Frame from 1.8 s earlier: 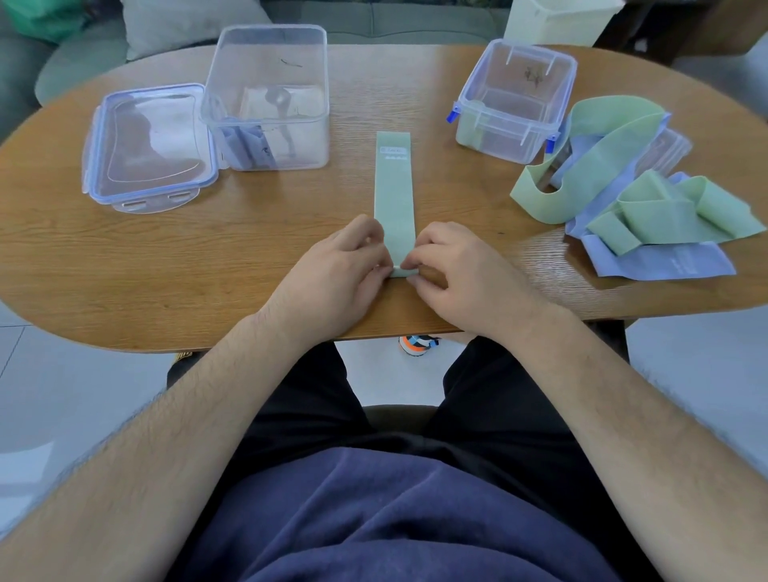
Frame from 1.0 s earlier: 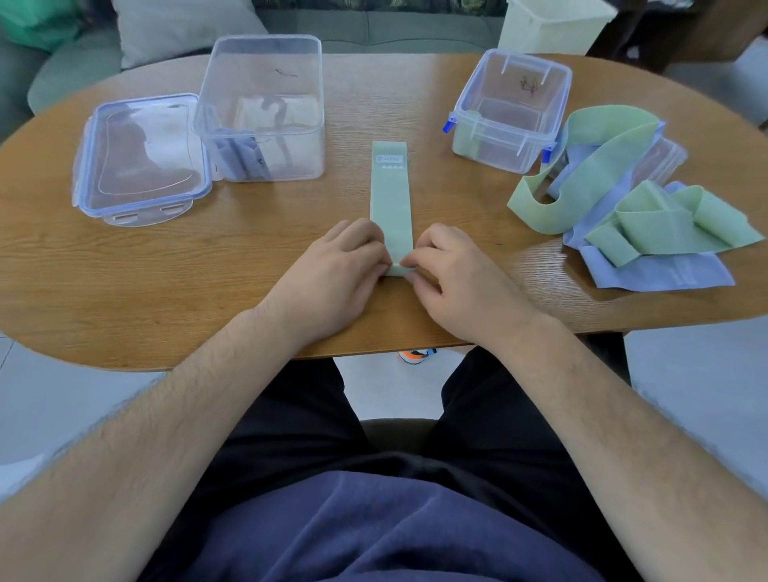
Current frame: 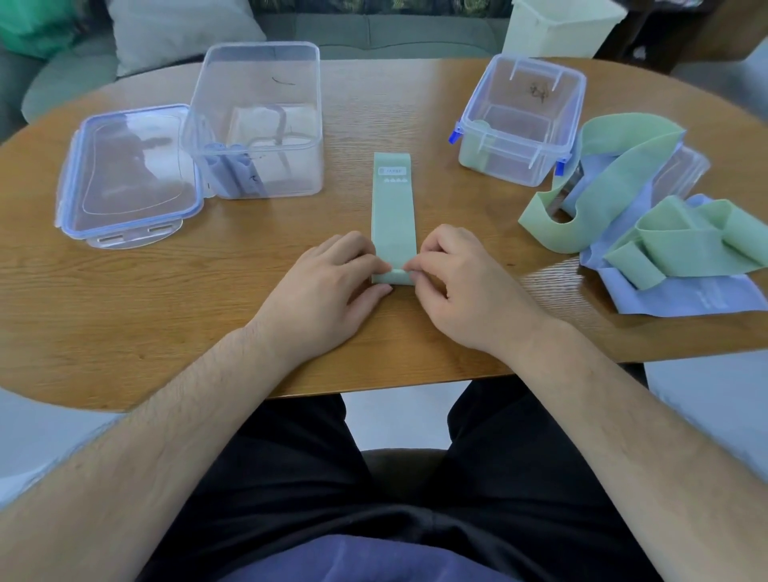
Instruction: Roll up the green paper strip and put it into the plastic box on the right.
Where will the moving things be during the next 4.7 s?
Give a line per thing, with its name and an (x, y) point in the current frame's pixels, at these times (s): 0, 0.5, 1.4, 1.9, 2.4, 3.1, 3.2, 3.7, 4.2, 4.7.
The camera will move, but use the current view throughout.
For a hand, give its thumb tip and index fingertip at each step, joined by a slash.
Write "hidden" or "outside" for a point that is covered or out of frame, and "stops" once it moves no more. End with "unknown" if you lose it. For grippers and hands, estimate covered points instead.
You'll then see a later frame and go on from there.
green strip: (394, 218) (394, 213) (393, 198) (393, 190) (396, 198) (391, 247) (391, 246) (391, 240) (394, 229) (396, 215)
left hand: (386, 282)/(382, 269) (391, 270)/(388, 260) (395, 244)/(392, 219) (392, 224)/(381, 209) (391, 238)/(381, 220) (397, 287)/(388, 271) (400, 279)/(393, 263) (399, 270)/(373, 257) (389, 238)/(377, 231) (391, 233)/(379, 209)
right hand: (416, 270)/(407, 268) (415, 262)/(407, 255) (414, 226)/(408, 220) (410, 209)/(407, 208) (418, 233)/(408, 223) (416, 280)/(406, 271) (413, 273)/(404, 264) (407, 258)/(403, 254) (410, 223)/(402, 221) (402, 225)/(399, 195)

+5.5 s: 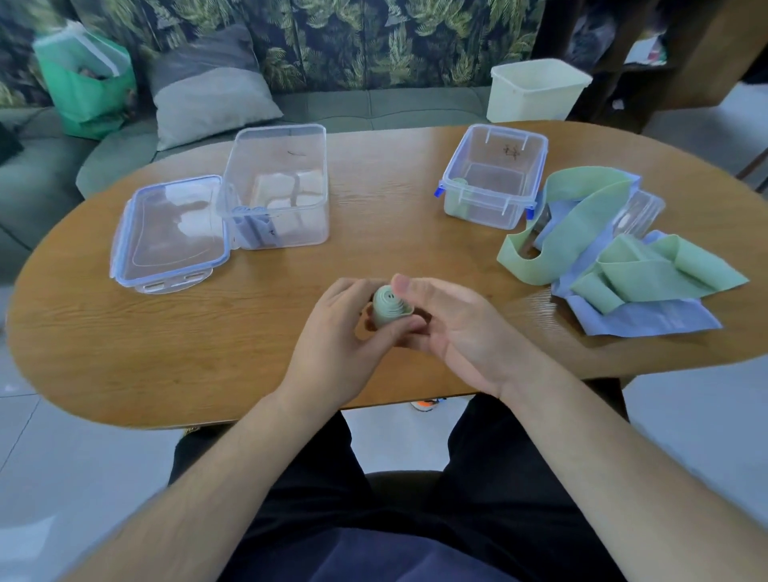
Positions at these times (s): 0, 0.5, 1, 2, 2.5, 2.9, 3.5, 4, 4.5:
green strip: (390, 306) (383, 314) (378, 309) (369, 303) (368, 289) (373, 288) (377, 295) (384, 292) (389, 290)
left hand: (414, 317)/(398, 296) (415, 324)/(401, 294) (409, 322)/(393, 293) (398, 318)/(374, 281) (374, 284)/(367, 292) (374, 290)/(378, 288) (378, 298)/(382, 301) (388, 315)/(381, 281) (391, 311)/(381, 276)
right hand: (389, 284)/(378, 298) (380, 307)/(372, 297) (384, 304)/(372, 297) (386, 305)/(382, 282) (389, 287)/(383, 298) (391, 288)/(390, 295) (386, 294)/(385, 300) (389, 303)/(395, 268) (410, 287)/(404, 265)

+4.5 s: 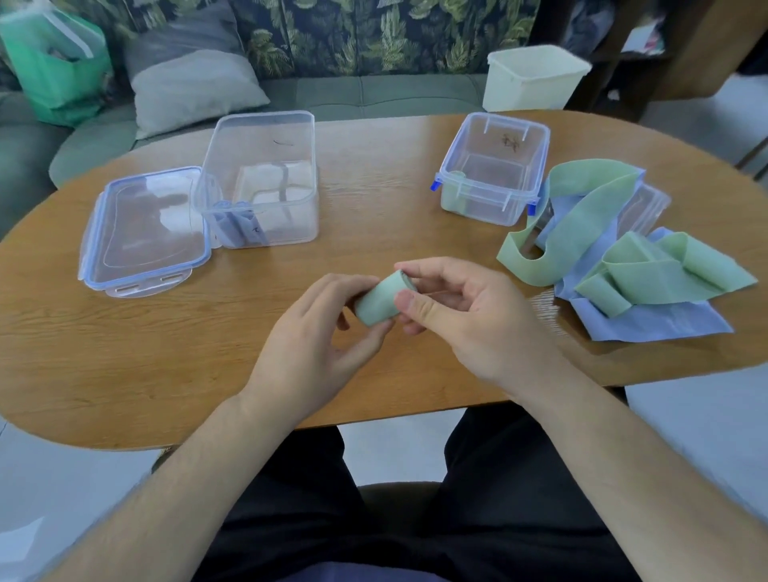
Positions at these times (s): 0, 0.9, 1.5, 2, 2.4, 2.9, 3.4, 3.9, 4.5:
green strip: (384, 298) (479, 178) (476, 183) (475, 186) stops
green strip: (578, 221) (578, 221) (578, 221) (578, 221) (578, 221) (578, 221) (610, 210) (630, 206) (438, 174)
left hand: (386, 319)/(375, 280) (471, 212)/(455, 175) (468, 210)/(456, 171) (466, 211)/(456, 170) (465, 209)/(457, 167) (460, 195)/(464, 163) (519, 250)/(527, 234) (524, 239)/(529, 240) (393, 103)/(369, 92)
right hand: (407, 294)/(400, 269) (480, 171)/(484, 173) (476, 179)/(473, 177) (477, 180)/(469, 180) (475, 175)/(473, 182) (503, 145)/(503, 164) (575, 266)/(559, 256) (541, 261)/(533, 231) (432, 110)/(430, 118)

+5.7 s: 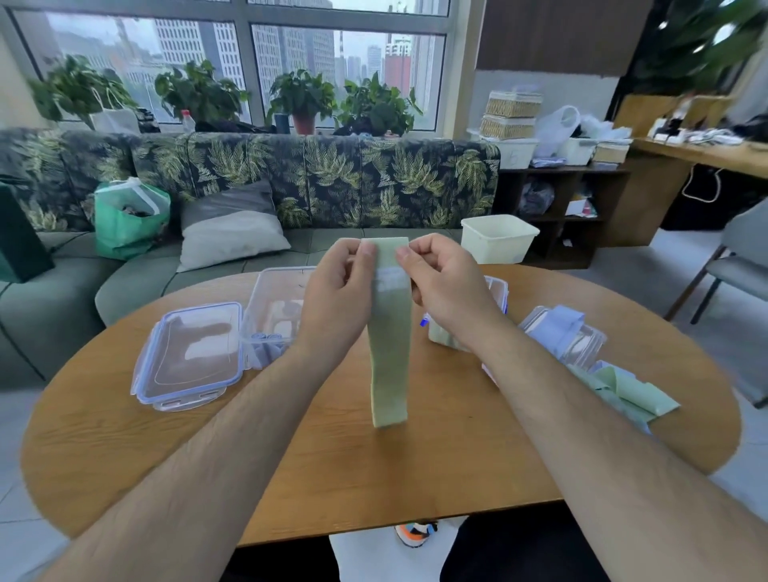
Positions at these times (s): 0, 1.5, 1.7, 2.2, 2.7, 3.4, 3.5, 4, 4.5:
green strip: (389, 332) (385, 424) (385, 421) (386, 415) (383, 411) (381, 403) stops
left hand: (370, 239)/(380, 257) (370, 364)/(369, 348) (367, 367)/(367, 351) (367, 383)/(367, 365) (365, 393)/(367, 377) (370, 434)/(364, 407) (368, 440)/(363, 412) (367, 447)/(369, 423) (369, 454)/(372, 428)
right hand: (400, 249)/(403, 262) (404, 360)/(401, 343) (406, 364)/(403, 344) (407, 385)/(399, 367) (403, 398)/(398, 377) (402, 436)/(397, 406) (403, 444)/(395, 412) (414, 445)/(404, 425) (407, 452)/(394, 427)

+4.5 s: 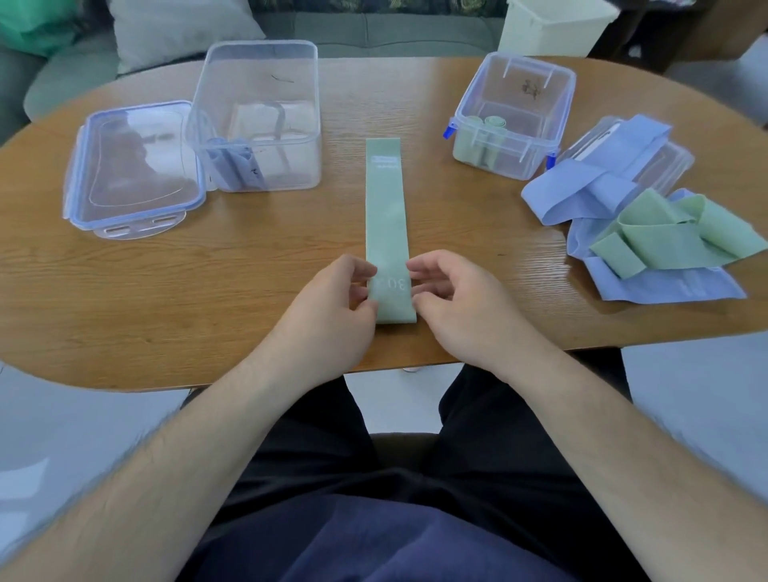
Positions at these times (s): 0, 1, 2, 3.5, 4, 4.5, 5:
left hand: (371, 294)/(375, 264) (389, 323)/(385, 320) (391, 319)/(387, 297) (376, 311)/(378, 310) (364, 297)/(376, 296) (379, 291)/(378, 295) (377, 296)/(380, 301)
right hand: (420, 293)/(404, 264) (402, 324)/(401, 325) (411, 310)/(406, 303) (404, 303)/(401, 307) (406, 287)/(400, 294) stops

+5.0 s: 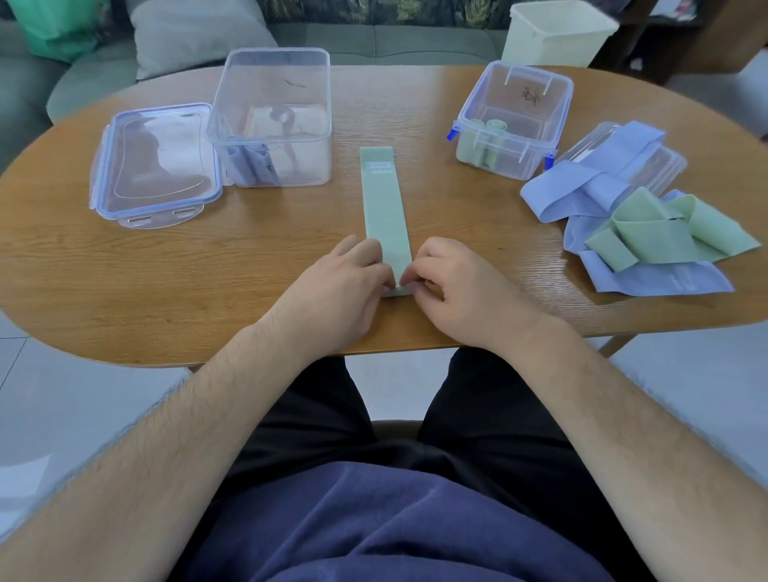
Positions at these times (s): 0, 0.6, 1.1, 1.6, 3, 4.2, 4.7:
green strip: (384, 220) (384, 215) (384, 209) (384, 200) (381, 198) (388, 202) (391, 202)
left hand: (383, 282)/(386, 288) (383, 271)/(383, 269) (378, 264)/(385, 250) (374, 253)/(380, 240) (387, 256)/(379, 246) (389, 251)/(373, 242) (386, 254)/(380, 238)
right hand: (412, 280)/(404, 284) (412, 270)/(405, 269) (409, 260)/(401, 259) (408, 249)/(399, 238) (405, 253)/(403, 244) (399, 253)/(395, 242) (403, 245)/(403, 241)

